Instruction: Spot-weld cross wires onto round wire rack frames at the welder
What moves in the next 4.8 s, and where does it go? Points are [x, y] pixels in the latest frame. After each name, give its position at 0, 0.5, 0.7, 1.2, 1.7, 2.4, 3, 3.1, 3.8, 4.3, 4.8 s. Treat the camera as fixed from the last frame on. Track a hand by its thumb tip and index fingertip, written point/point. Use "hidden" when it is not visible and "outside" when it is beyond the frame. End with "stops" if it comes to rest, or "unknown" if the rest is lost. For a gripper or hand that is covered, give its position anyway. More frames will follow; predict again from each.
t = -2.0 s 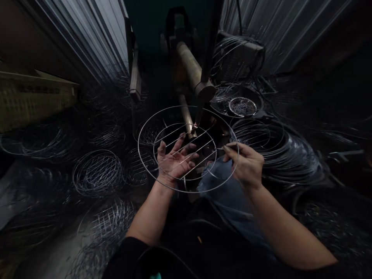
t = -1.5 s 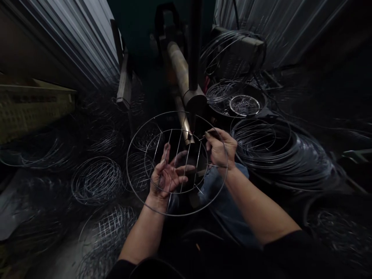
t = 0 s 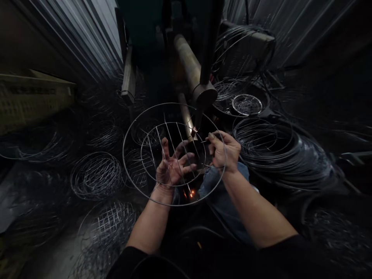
round wire rack: [174, 153] [169, 146] [169, 146] [170, 144] [171, 153] [171, 148] [172, 148] [173, 147] [199, 161] [182, 168] [176, 157]
left hand: [167, 158]/[163, 135] [163, 147]/[158, 130] [165, 148]/[158, 130] [159, 144]/[177, 134] [175, 159]/[174, 135] [175, 156]/[172, 133] [167, 160]/[162, 148] [151, 162]/[147, 156] [186, 148]/[213, 157] [183, 158]/[198, 151] [178, 148]/[193, 143]
right hand: [208, 133]/[210, 134] [202, 120]/[203, 124] [200, 119]/[202, 122] [206, 153]/[210, 144] [207, 132]/[208, 132] [202, 125]/[203, 124] [202, 184]/[206, 174] [195, 188]/[198, 180] [245, 160]/[247, 160] [217, 142]/[217, 145] [211, 131]/[211, 134]

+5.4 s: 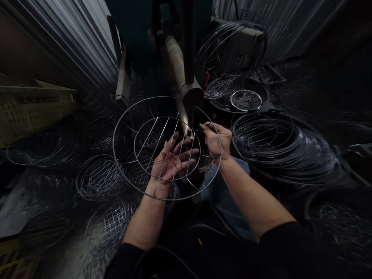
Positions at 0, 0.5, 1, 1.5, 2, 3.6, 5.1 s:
round wire rack: [167, 148] [163, 136] [165, 136] [178, 153] [175, 162] [101, 179] [97, 178]
left hand: [167, 140]/[179, 134] [163, 131]/[178, 126] [164, 133]/[177, 127] [173, 152]/[182, 144] [163, 168]/[174, 160] [69, 205]/[65, 202] [156, 180]/[146, 169]
right hand: [200, 125]/[201, 129] [198, 124]/[201, 130] [198, 123]/[202, 127] [212, 143]/[215, 136] [197, 156]/[199, 147] [106, 172]/[103, 162] [266, 121]/[262, 122]

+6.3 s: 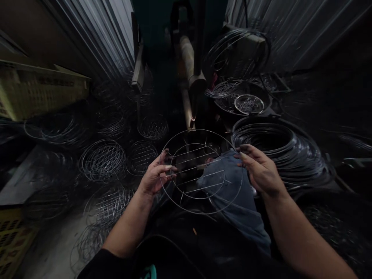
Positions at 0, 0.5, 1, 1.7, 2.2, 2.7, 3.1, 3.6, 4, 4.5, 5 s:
round wire rack: [199, 170] [192, 170] [190, 158] [192, 145] [184, 142] [181, 145] [181, 144] [181, 141] [180, 142] [179, 141] [176, 137]
left hand: [171, 166]/[169, 150] [164, 148]/[169, 143] [151, 164]/[162, 150] [157, 137]/[163, 134] [148, 129]/[160, 124] [147, 129]/[159, 125] [146, 128]/[159, 123] [144, 125]/[157, 121] [145, 126]/[158, 123] [144, 130]/[155, 124] [144, 132]/[151, 123]
right hand: [238, 155]/[239, 147] [222, 150]/[220, 147] [226, 153]/[228, 155] [237, 168]/[237, 157] [204, 115]/[205, 112] [197, 113]/[200, 113] [196, 110]/[200, 111] [192, 108]/[197, 107] [192, 109]/[197, 109] [207, 126]/[211, 123] [201, 121]/[205, 119]

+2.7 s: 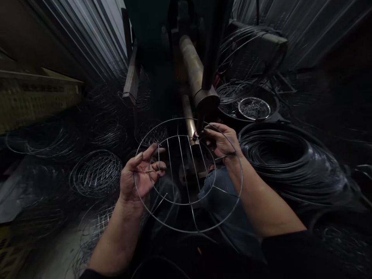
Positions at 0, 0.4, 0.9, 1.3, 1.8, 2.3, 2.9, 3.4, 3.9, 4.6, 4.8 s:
round wire rack: [186, 171] [186, 169] [185, 165] [185, 166] [183, 165] [179, 161] [175, 156] [173, 154] [175, 154] [175, 155] [176, 158]
left hand: [143, 154]/[158, 145] [142, 153]/[158, 143] [140, 149]/[156, 141] [141, 150]/[156, 143] [140, 155]/[153, 145] [139, 158]/[148, 144] [137, 155]/[146, 142] [136, 152]/[144, 141] [138, 153]/[146, 143] [158, 153]/[172, 148] [173, 166]/[191, 142]
right hand: [203, 130]/[206, 128] [202, 126]/[206, 126] [198, 124]/[203, 122] [197, 124]/[203, 123] [216, 145]/[221, 141] [209, 141]/[214, 137] [204, 132]/[204, 136] [201, 129]/[202, 136] [201, 129]/[203, 135] [215, 159]/[216, 148] [218, 154]/[220, 152]

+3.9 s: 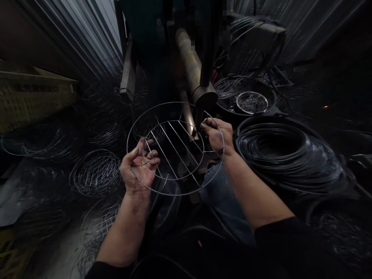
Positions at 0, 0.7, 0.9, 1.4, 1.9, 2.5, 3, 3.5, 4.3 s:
round wire rack: [175, 150] [175, 151] [176, 153] [181, 162] [176, 152] [178, 153] [200, 165] [199, 166] [175, 152]
left hand: [137, 150]/[145, 139] [158, 149]/[171, 144] [173, 161]/[190, 137] [185, 171]/[184, 138] [183, 158]/[177, 131] [185, 164]/[178, 135] [176, 149]/[196, 147] [185, 159]/[198, 147] [163, 152]/[172, 136]
right hand: [199, 124]/[202, 130] [214, 152]/[215, 142] [217, 148]/[220, 146] [211, 130]/[214, 130] [201, 120]/[205, 123] [201, 123]/[205, 123] [238, 160]/[242, 147] [234, 146]/[239, 145] [205, 125]/[208, 124]

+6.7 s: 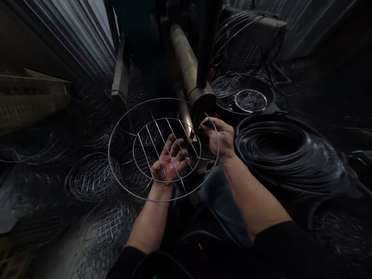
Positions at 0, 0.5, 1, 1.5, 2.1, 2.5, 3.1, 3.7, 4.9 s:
round wire rack: [166, 150] [166, 149] [169, 166] [167, 155] [169, 156] [172, 159] [191, 168] [194, 171] [212, 172]
left hand: [164, 158]/[173, 136] [161, 155]/[181, 137] [177, 180]/[176, 146] [175, 165]/[173, 138] [181, 166]/[173, 138] [186, 168]/[177, 141] [169, 151]/[205, 147] [171, 153]/[194, 147] [192, 161]/[211, 156]
right hand: [198, 125]/[202, 125] [208, 161]/[209, 151] [205, 139]/[210, 142] [201, 129]/[203, 129] [198, 124]/[202, 127] [212, 148]/[216, 137] [232, 141]/[234, 129] [237, 156]/[241, 146] [264, 178]/[261, 177]

